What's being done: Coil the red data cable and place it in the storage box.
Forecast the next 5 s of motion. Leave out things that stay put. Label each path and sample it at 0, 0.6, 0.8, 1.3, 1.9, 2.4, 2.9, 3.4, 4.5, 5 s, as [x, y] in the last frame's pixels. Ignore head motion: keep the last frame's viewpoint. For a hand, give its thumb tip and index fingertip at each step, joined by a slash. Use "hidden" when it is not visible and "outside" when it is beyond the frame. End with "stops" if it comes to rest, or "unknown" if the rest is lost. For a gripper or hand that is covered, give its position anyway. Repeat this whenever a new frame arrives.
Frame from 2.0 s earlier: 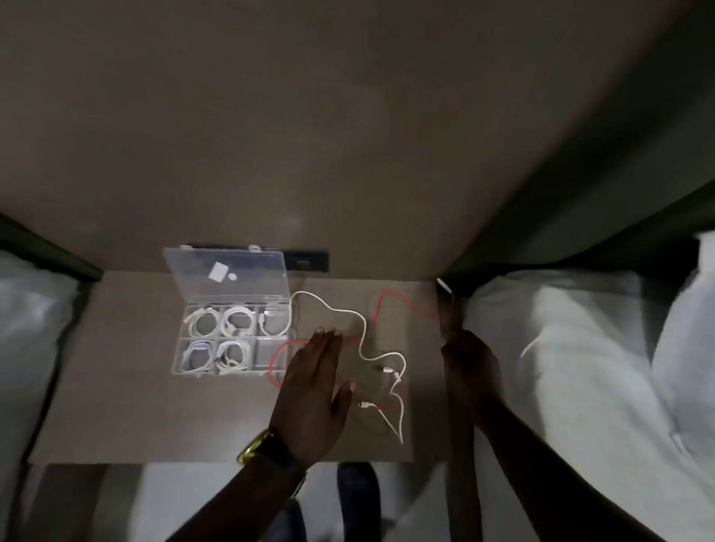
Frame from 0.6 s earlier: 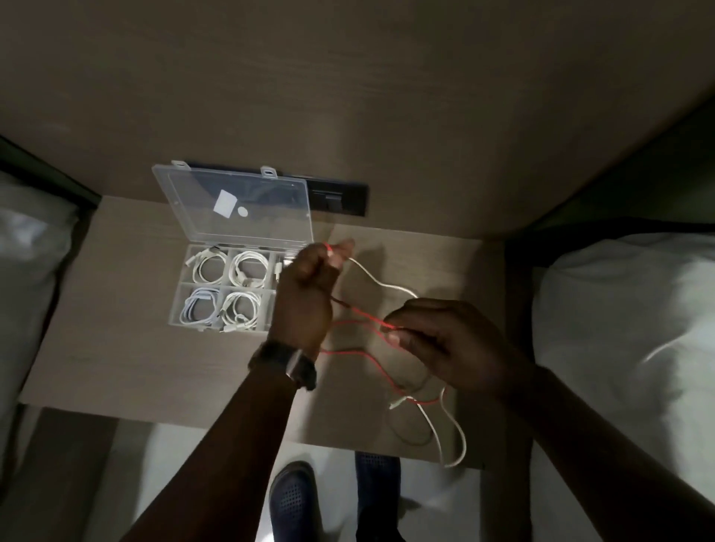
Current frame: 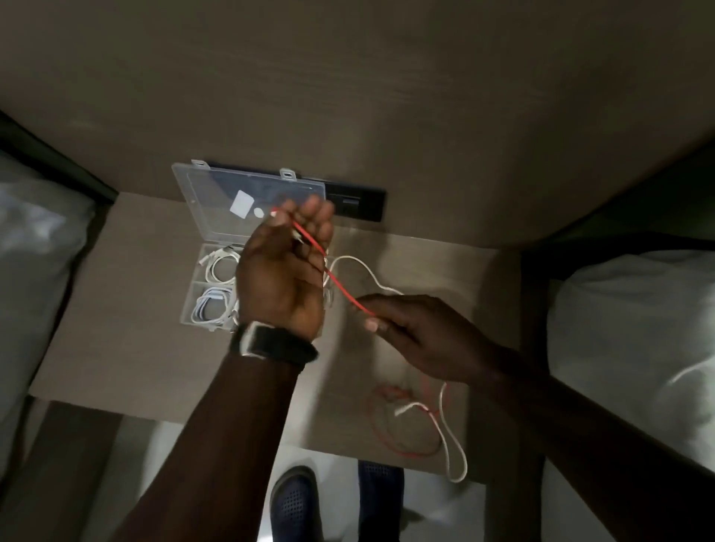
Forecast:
red data cable: [344, 291] [340, 221] [279, 226] [361, 295] [265, 227] [315, 261] [376, 323] [329, 295] [284, 313] [271, 323]
white data cable: [385, 287] [385, 287] [385, 287] [385, 287] [385, 287] [416, 270] [398, 343] stops
left hand: [298, 218]/[308, 208] [299, 218]/[310, 218] [223, 186]/[225, 176] [354, 274]/[366, 314] [277, 249]/[282, 237] [263, 246]/[292, 271] [349, 277]/[364, 311] [335, 309]/[345, 320] [275, 319]/[270, 292] [282, 333]/[275, 313]
right hand: [367, 320]/[350, 304] [386, 250]/[380, 258] [387, 298]/[388, 304] [387, 246]/[393, 252] [402, 326]/[390, 324] [429, 270]/[431, 272] [378, 291]/[335, 248] [352, 379]/[336, 367] [290, 301]/[294, 293] [295, 311]/[299, 308]

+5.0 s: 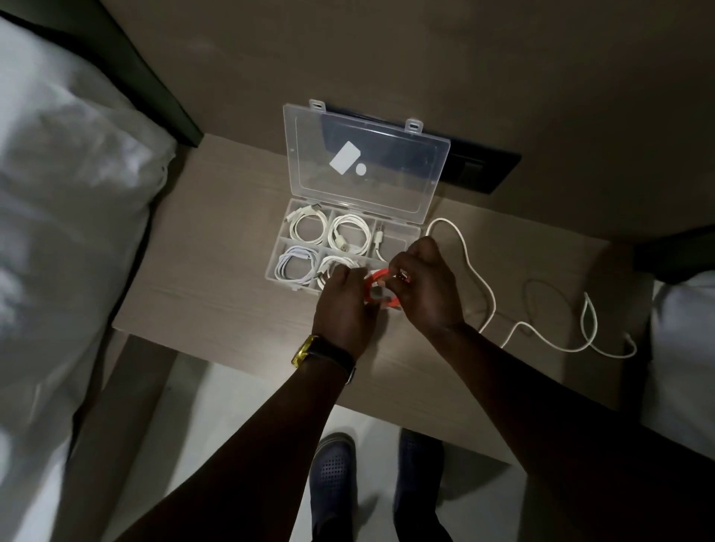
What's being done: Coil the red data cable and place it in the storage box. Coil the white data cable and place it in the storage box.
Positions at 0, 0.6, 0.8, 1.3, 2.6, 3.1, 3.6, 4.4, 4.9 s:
white data cable: [494, 318] [494, 318] [494, 318] [494, 318] [557, 362] [536, 318] [483, 310] [524, 318] [435, 299]
left hand: [375, 301]/[369, 279] [371, 297]/[376, 279] [380, 309]/[383, 281] [381, 320]/[381, 286] [613, 300]/[620, 342] [535, 311]/[551, 341] [494, 265]/[507, 276] [535, 298]/[539, 333] [446, 236]/[476, 239]
right hand: [389, 280]/[395, 278] [402, 292]/[396, 293] [400, 299]/[391, 293] [413, 308]/[401, 285] [624, 305]/[626, 301] [618, 304]/[608, 306] [550, 379]/[546, 392] [591, 315]/[594, 327] [499, 381]/[498, 385]

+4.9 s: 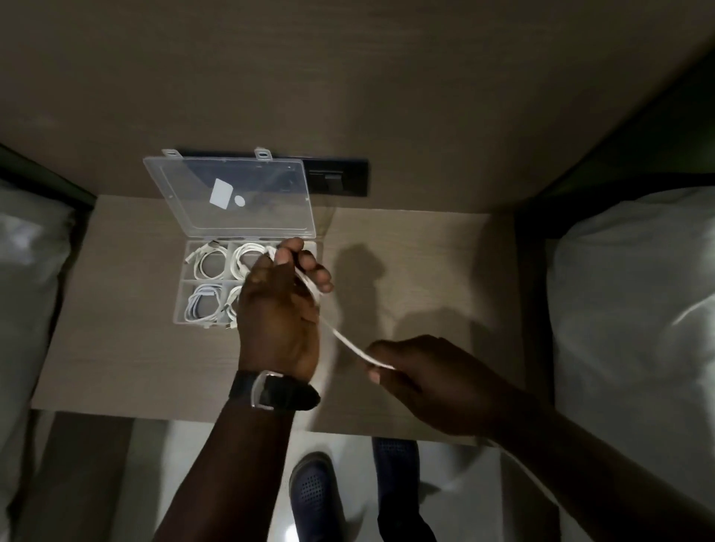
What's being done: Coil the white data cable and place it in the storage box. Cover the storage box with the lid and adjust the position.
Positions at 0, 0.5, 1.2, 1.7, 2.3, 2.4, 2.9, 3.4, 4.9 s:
white data cable: [318, 307] [351, 290] [366, 356] [304, 336] [272, 260] [271, 261] [270, 265] [265, 266] [202, 277]
clear plastic storage box with hinged lid: [240, 251] [240, 251] [240, 251] [240, 251] [240, 251] [240, 251] [240, 251] [240, 251] [249, 287]
left hand: [287, 251]/[309, 248] [314, 263]/[346, 278] [359, 318]/[373, 353] [291, 286]/[301, 309] [277, 283]/[272, 251] [275, 284]/[269, 246] [276, 284]/[281, 262] [265, 287]/[270, 258] [234, 338]/[207, 293]
right hand: [368, 371]/[372, 375] [381, 297]/[379, 309] [361, 370]/[370, 351] [310, 325]/[305, 317] [284, 251]/[290, 248] [285, 254]/[292, 254] [303, 252]/[303, 261] [301, 256]/[308, 255] [274, 343]/[285, 301]

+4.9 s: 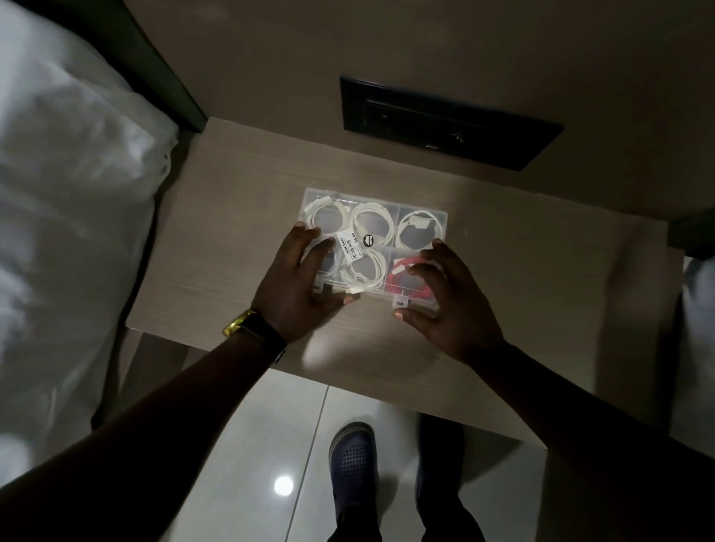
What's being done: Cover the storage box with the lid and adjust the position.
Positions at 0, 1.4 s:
clear plastic storage box with hinged lid: [371, 246] [395, 221]
left hand: [354, 297]/[328, 244] [341, 262]/[346, 224]
right hand: [396, 311]/[411, 269] [423, 274]/[432, 238]

